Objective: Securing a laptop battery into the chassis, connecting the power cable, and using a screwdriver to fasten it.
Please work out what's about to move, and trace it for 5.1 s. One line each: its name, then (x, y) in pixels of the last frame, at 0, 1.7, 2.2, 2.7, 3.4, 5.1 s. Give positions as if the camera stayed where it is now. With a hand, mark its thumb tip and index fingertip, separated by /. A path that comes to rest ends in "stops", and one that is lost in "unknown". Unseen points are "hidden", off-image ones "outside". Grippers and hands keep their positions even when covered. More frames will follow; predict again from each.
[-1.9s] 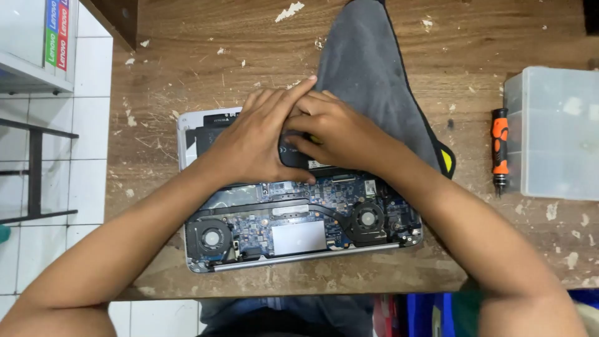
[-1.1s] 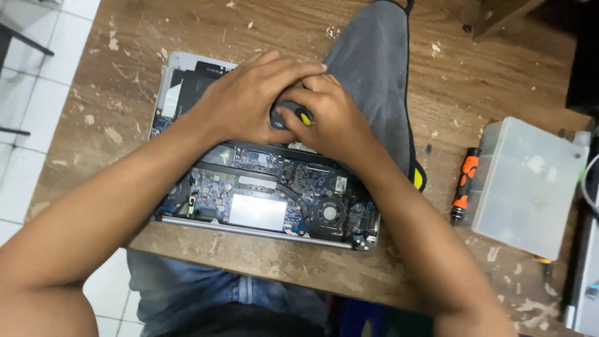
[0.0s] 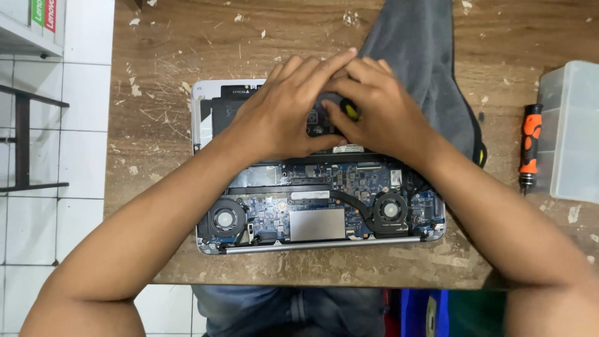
grey microfiber cloth with yellow underside: (416, 80) (419, 70) (418, 68) (420, 68) (426, 62) (425, 63)
left hand: (339, 144)/(350, 54) outside unknown
right hand: (324, 106)/(319, 95) (329, 129)/(324, 122) (326, 129)/(323, 123) (324, 118)/(320, 110) (328, 109)/(326, 99) (326, 115)/(324, 102)

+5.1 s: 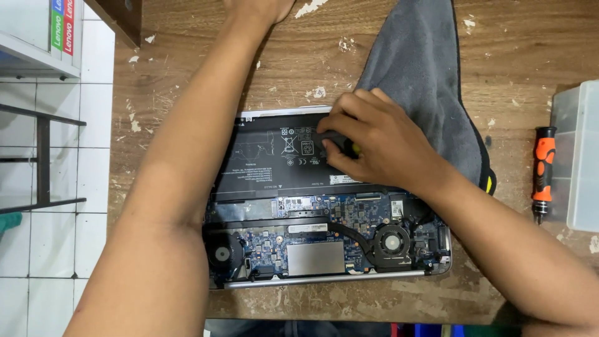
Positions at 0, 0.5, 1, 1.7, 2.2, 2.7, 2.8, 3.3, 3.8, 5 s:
grey microfiber cloth with yellow underside: (421, 89) (418, 87) (426, 91) (453, 82) (466, 90) (443, 96) (446, 94) (441, 96) (463, 99) (456, 105)
right hand: (323, 141)/(320, 128) (322, 140)/(320, 127) (324, 131)/(320, 122) (355, 127)/(352, 118) (389, 155)/(383, 145) (372, 184)/(367, 176) (384, 185)/(380, 179) (383, 183)/(376, 178) (376, 158)/(372, 152) (395, 184)/(383, 174)

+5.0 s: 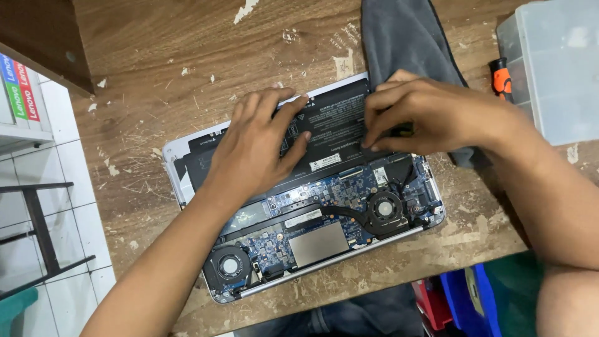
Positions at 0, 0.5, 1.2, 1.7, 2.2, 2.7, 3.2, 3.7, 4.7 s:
grey microfiber cloth with yellow underside: (412, 64) (434, 46) (436, 53) (418, 61) (429, 53) (442, 50) (429, 59) (417, 64) (404, 73)
left hand: (309, 134)/(304, 97) (316, 149)/(303, 94) (324, 162)/(316, 112) (326, 157)/(317, 112) (325, 158)/(316, 112) (326, 161)/(319, 112) (332, 206)/(342, 124) (330, 193)/(328, 108) (331, 189)/(325, 107)
right hand: (378, 154)/(365, 148) (363, 107)/(355, 95) (356, 113)/(349, 105) (335, 128)/(327, 115) (346, 116)/(341, 106) (365, 123)/(361, 112) (374, 146)/(366, 138) (379, 161)/(371, 155) (370, 183)/(360, 176)

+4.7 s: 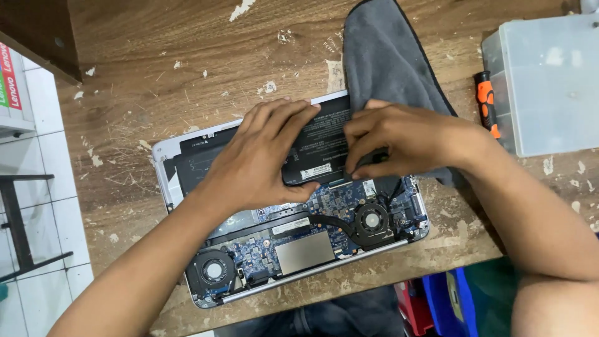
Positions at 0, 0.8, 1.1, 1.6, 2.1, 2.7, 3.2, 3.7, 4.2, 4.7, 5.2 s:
grey microfiber cloth with yellow underside: (393, 80) (394, 87) (397, 85) (395, 84) (386, 86) (382, 89) (384, 90) (406, 65) (414, 54) (353, 71) (279, 86)
left hand: (318, 189)/(315, 108) (322, 188)/(317, 110) (323, 183)/(318, 116) (322, 177)/(317, 119) (321, 190)/(319, 120) (321, 190)/(319, 122) (320, 190)/(319, 121) (306, 196)/(307, 111) (303, 152)/(294, 98) (265, 102)/(276, 82) (210, 58)/(243, 61)
right hand: (356, 184)/(347, 178) (347, 183)/(339, 178) (343, 178)/(335, 170) (334, 170)/(329, 163) (329, 175)/(322, 167) (324, 177)/(317, 167) (322, 175)/(315, 168) (355, 139)/(344, 122) (346, 107)/(343, 93) (286, 130)/(280, 121) (209, 151)/(201, 139)

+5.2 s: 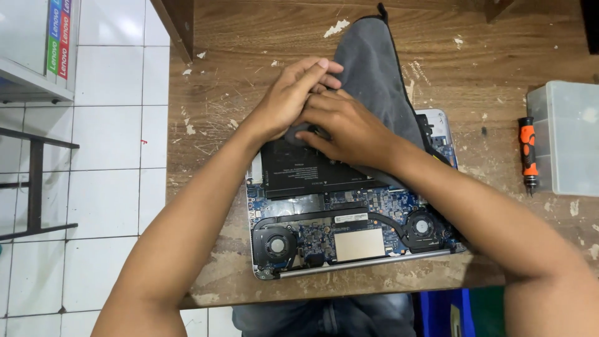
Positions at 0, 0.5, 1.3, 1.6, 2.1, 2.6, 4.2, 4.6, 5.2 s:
grey microfiber cloth with yellow underside: (376, 95) (358, 97) (354, 107) (342, 110) (353, 123) (375, 106) (415, 132) (380, 121) (371, 126)
left hand: (324, 63)/(342, 71) (307, 48)/(328, 57) (313, 55)/(326, 61) (321, 66)/(326, 69) (335, 81)/(324, 92) (334, 81)/(314, 95) (359, 181)/(365, 172) (317, 165)/(322, 157) (319, 188)/(321, 174)
right hand: (299, 139)/(296, 128) (280, 138)/(276, 130) (272, 146)/(270, 135) (295, 196)/(287, 189) (283, 196)/(275, 188) (325, 183)/(320, 177) unknown

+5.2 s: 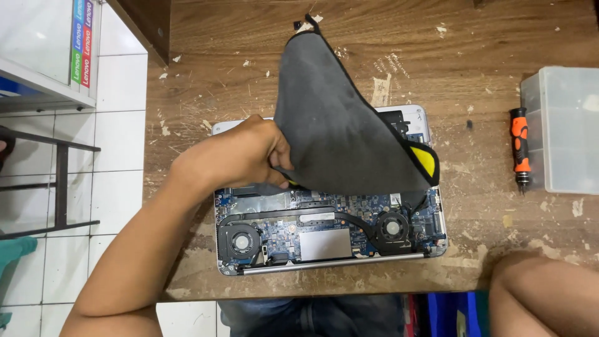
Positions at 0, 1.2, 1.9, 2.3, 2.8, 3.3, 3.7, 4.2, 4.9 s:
grey microfiber cloth with yellow underside: (337, 126) (342, 118) (344, 93) (385, 86) (389, 92) (384, 114) (381, 117) (388, 113) (394, 103)
left hand: (285, 190)/(288, 176) (312, 182)/(312, 163) (288, 114)/(265, 118) (286, 98)/(268, 111) (286, 99)/(269, 110) (289, 98)/(272, 109) (308, 132)/(299, 126) (310, 195)/(335, 143) (301, 201)/(334, 141)
right hand: (526, 106)/(507, 106) outside (310, 162)/(310, 153) (323, 131)/(326, 125) (316, 137)/(315, 133) (330, 190)/(324, 184) (338, 196)/(335, 188) (347, 190)/(343, 184) (377, 180)/(369, 180)

